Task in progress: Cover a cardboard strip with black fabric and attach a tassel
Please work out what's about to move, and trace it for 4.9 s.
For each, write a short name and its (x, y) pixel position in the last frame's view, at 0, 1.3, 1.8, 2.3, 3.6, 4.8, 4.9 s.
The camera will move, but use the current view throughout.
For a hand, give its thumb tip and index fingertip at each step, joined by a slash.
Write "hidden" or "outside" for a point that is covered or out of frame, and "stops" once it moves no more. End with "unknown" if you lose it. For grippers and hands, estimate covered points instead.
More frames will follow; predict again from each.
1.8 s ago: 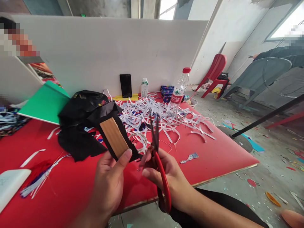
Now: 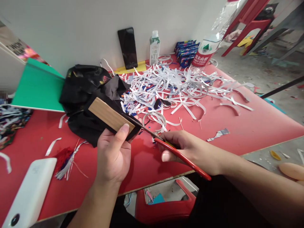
cardboard strip backed with black fabric: (112, 118) (114, 118) (116, 119) (119, 119) (127, 122) (155, 140) (141, 132)
red-handled scissors: (164, 143) (163, 144) (163, 144) (163, 144) (164, 144) (181, 118) (173, 121)
left hand: (129, 122)/(126, 117) (130, 123)/(127, 117) (132, 125)/(129, 118) (135, 126)/(132, 117) (144, 130)/(142, 124) (160, 138)/(160, 132) (147, 129)/(146, 123)
right hand: (155, 159)/(163, 155) (153, 162)/(167, 158) (152, 162)/(168, 159) (156, 161)/(161, 157) (158, 164)/(171, 158) (159, 137)/(164, 125) (161, 139)/(160, 129)

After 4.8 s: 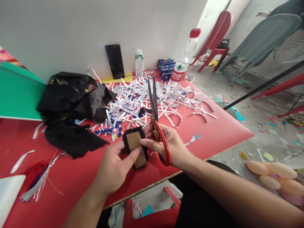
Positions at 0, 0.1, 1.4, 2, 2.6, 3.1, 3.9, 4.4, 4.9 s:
cardboard strip backed with black fabric: (136, 148) (122, 141) (112, 149) (112, 147) (111, 148) (113, 149) (115, 150) (119, 152) (119, 152)
red-handled scissors: (157, 127) (151, 129) (143, 158) (143, 157) (144, 157) (143, 158) (145, 156) stops
left hand: (140, 146)/(141, 140) (128, 138)/(128, 132) (115, 139)/(116, 136) (114, 137)/(116, 133) (113, 139)/(114, 135) (117, 140)/(117, 137) (117, 140)/(118, 137) (123, 143)/(127, 142) (122, 143)/(126, 141)
right hand: (137, 145)/(144, 133) (138, 147)/(141, 137) (136, 179)/(143, 173) (134, 179)/(147, 173) (134, 181)/(148, 175) (139, 181)/(144, 174) (144, 174)/(148, 173) (139, 174)/(141, 173) (141, 177)/(146, 173)

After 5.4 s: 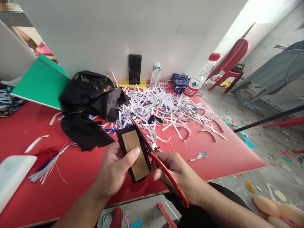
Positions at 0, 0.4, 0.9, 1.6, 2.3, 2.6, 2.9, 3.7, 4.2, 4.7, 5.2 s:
cardboard strip backed with black fabric: (135, 154) (135, 154) (135, 156) (127, 145) (115, 138) (118, 141) (117, 140) (122, 144) (126, 145) stops
red-handled scissors: (155, 158) (157, 161) (157, 158) (156, 161) (159, 161) (158, 166) stops
left hand: (139, 146)/(141, 147) (139, 146)/(142, 145) (140, 148)/(141, 147) (130, 136)/(133, 131) (120, 130)/(117, 128) (122, 131)/(122, 131) (121, 132)/(120, 130) (126, 134)/(126, 134) (131, 137)/(132, 136) (132, 140)/(134, 138) (131, 137)/(133, 137)
right hand: (147, 177)/(159, 177) (156, 180)/(149, 176) (151, 173)/(160, 175) (151, 182)/(153, 175) (150, 177)/(162, 174) (147, 184)/(159, 178) (147, 186)/(161, 180) (155, 191)/(162, 182) (149, 184)/(164, 181) (157, 186)/(160, 182) (154, 188)/(157, 183)

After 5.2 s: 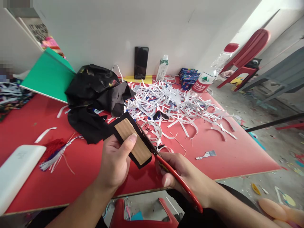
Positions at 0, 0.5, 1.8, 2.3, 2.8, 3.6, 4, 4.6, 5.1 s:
cardboard strip backed with black fabric: (133, 141) (131, 139) (131, 130) (142, 146) (145, 137) (158, 163) (159, 166) (126, 149) (133, 134)
red-handled scissors: (162, 161) (162, 161) (188, 124) (178, 135) (196, 126) (199, 132) stops
left hand: (137, 131)/(139, 131) (136, 131)/(137, 131) (135, 128)/(130, 129) (143, 151)/(151, 140) (143, 135)/(139, 134) (163, 157)/(159, 146) (159, 153)/(156, 149) (129, 130)/(125, 132) (126, 123)/(118, 124)
right hand: (161, 183)/(163, 178) (156, 181)/(166, 176) (175, 130)/(188, 136) (166, 143)/(168, 143) (192, 125)/(193, 118) (163, 151)/(164, 134) (165, 156)/(169, 142) (180, 135)/(175, 134) (148, 135)/(147, 134)

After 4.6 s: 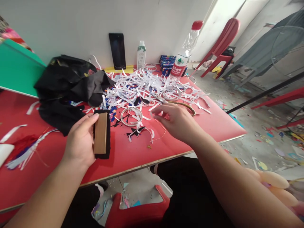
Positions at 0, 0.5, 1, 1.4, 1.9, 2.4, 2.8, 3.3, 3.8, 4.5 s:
cardboard strip backed with black fabric: (101, 134) (108, 119) (107, 117) (103, 113) (99, 107) (97, 108) (108, 111) (112, 113) (110, 112) (117, 115)
thin roll of white double-sided tape: (131, 117) (129, 115) (145, 73) (140, 75) (136, 104) (139, 103) (129, 120) (120, 116) (121, 113) (129, 117)
left hand: (102, 114)/(98, 116) (97, 107)/(92, 110) (101, 112)/(99, 112) unknown
right hand: (157, 115)/(153, 115) (128, 122)/(128, 121) (146, 78)/(146, 63) (149, 82)/(139, 74) (144, 90)/(140, 91) (137, 105)/(130, 96) (127, 107)/(122, 106) (134, 100)/(141, 100) (117, 118)/(118, 117) (125, 117)/(123, 114)

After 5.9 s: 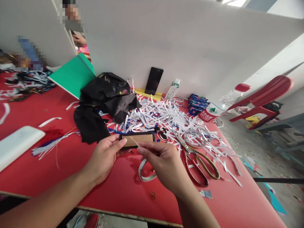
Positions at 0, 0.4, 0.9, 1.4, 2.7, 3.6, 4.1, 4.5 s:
cardboard strip backed with black fabric: (137, 140) (134, 144) (135, 149) (132, 153) (130, 159) (134, 156) (133, 153) (134, 153)
thin roll of white double-sided tape: (148, 169) (150, 160) (163, 159) (145, 173) (142, 169) stops
left hand: (129, 137)/(129, 137) (138, 151)/(134, 135) (137, 150)/(136, 142) (140, 151)/(142, 152) (129, 141)/(132, 149) (132, 144)/(138, 148) (131, 144)/(136, 147) (131, 144)/(135, 147)
right hand: (135, 149)/(132, 147) (146, 140)/(144, 141) (157, 140)/(154, 141) (134, 152)/(135, 158) (132, 145)/(135, 152) (138, 145)/(140, 155) (136, 144)/(138, 154) (136, 143)/(138, 152)

